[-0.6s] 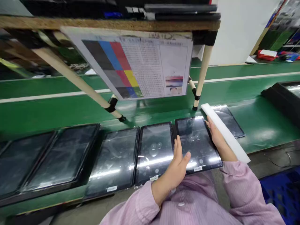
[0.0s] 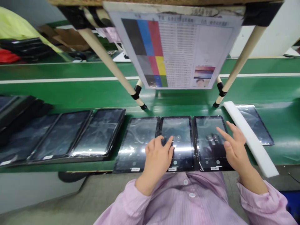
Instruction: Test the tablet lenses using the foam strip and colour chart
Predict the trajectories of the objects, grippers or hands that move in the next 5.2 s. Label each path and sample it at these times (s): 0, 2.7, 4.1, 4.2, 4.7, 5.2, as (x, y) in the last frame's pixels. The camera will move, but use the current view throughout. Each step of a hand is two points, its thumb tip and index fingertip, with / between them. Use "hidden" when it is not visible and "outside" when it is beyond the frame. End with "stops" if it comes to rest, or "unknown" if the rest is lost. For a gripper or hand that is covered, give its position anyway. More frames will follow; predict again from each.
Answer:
black tablet with white label: (24, 139) (2, 148) (134, 146) stops
black tablet with white label: (63, 134) (53, 138) (175, 145) stops
black tablet with white label: (99, 132) (113, 129) (209, 146) (217, 147) (218, 148) (220, 148)
black foam tray: (63, 140) (53, 150) (174, 151) stops
left hand: (169, 147)/(172, 138) (23, 169)/(38, 163) (157, 117)/(158, 115) (156, 119)/(156, 116) (170, 115)/(171, 108) (189, 121)/(187, 121)
right hand: (224, 141)/(216, 129) (114, 123)/(125, 109) unknown

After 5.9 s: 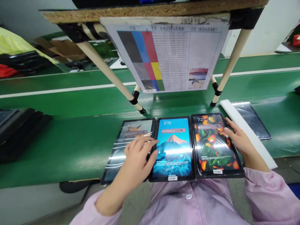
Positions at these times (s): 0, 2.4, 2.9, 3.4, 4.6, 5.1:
white foam strip: (247, 133) hidden hidden (195, 137) (230, 131) (250, 133)
left hand: (155, 148)/(159, 142) (110, 171)/(124, 159) (117, 191)/(129, 177) (104, 191)/(113, 168) (196, 174)/(201, 165) (210, 167)/(213, 156)

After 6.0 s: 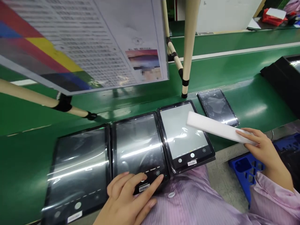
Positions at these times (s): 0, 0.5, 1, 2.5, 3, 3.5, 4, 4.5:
white foam strip: (223, 130) (226, 133) (226, 132) (182, 152) (201, 184) stops
black tablet with white label: (79, 174) (79, 174) (79, 174) (79, 174) (79, 174) (56, 186) outside outside
left hand: (146, 193)/(159, 179) (148, 197)/(160, 183) (182, 179)/(188, 162) outside/(107, 207) (71, 211)/(72, 189) outside/(34, 181) unknown
right hand: (246, 140)/(235, 131) (251, 140)/(240, 131) (252, 141)/(240, 131) (211, 137)/(211, 126) unknown

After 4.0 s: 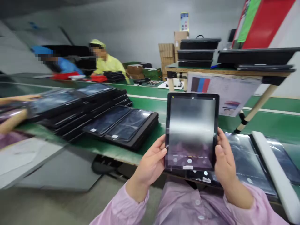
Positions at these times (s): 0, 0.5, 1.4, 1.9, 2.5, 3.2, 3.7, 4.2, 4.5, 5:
black tablet with white label: (191, 132) (203, 129) (216, 134) (191, 142) (178, 147) (175, 149) stops
black tablet with white label: (206, 178) (206, 178) (206, 178) (206, 178) (206, 178) (206, 178) (209, 154) (215, 153) (221, 154) (210, 131)
left hand: (167, 146)/(168, 133) (197, 159)/(171, 130) (171, 141)/(167, 132) (162, 148)/(160, 139) (161, 141)/(162, 139) (194, 136)/(193, 132) (183, 154)/(181, 160) (184, 173)/(190, 163) (183, 157)/(186, 146) (179, 150)/(174, 135)
right hand: (214, 145)/(214, 128) (229, 137)/(213, 135) (230, 138)/(224, 113) (220, 133)/(217, 114) (212, 129)/(213, 134) (216, 129)/(216, 135) (214, 124)/(217, 132) (232, 109)/(228, 118) (265, 112)/(250, 105) (255, 130)/(228, 124)

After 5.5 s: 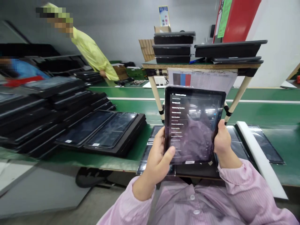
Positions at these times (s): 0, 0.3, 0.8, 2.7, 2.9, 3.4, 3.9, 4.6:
black tablet with white label: (193, 126) (188, 133) (194, 129) (194, 129) (192, 127) (188, 134) (189, 135) (190, 136)
left hand: (174, 143)/(167, 124) (164, 104)/(162, 112) (179, 140)/(168, 119) (178, 147)/(168, 125) (183, 160)/(162, 138) (164, 113)/(162, 111) (165, 108)/(162, 115) (158, 105)/(161, 117)
right hand: (221, 117)/(206, 124) (215, 126)/(203, 133) (222, 121)/(211, 130) (222, 123)/(211, 131) (222, 120)/(214, 130) (215, 126)/(205, 130) (215, 129)/(204, 132) (218, 131)/(204, 133)

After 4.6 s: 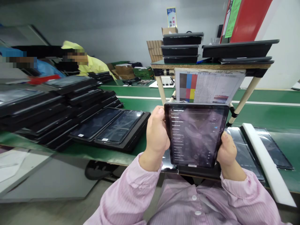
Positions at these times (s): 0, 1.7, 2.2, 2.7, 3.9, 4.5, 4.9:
black tablet with white label: (195, 135) (189, 132) (195, 146) (195, 150) (202, 167) stops
black tablet with white label: (243, 152) (243, 152) (243, 152) hidden (190, 121) (194, 123) (192, 127)
left hand: (165, 104)/(168, 116) (164, 142)/(162, 128) (174, 142)/(170, 133) (182, 139)/(179, 133) (179, 144)/(164, 131) (195, 154)/(166, 131) (189, 151)/(177, 135)
right hand: (223, 132)/(209, 133) (224, 123)/(211, 123) unknown

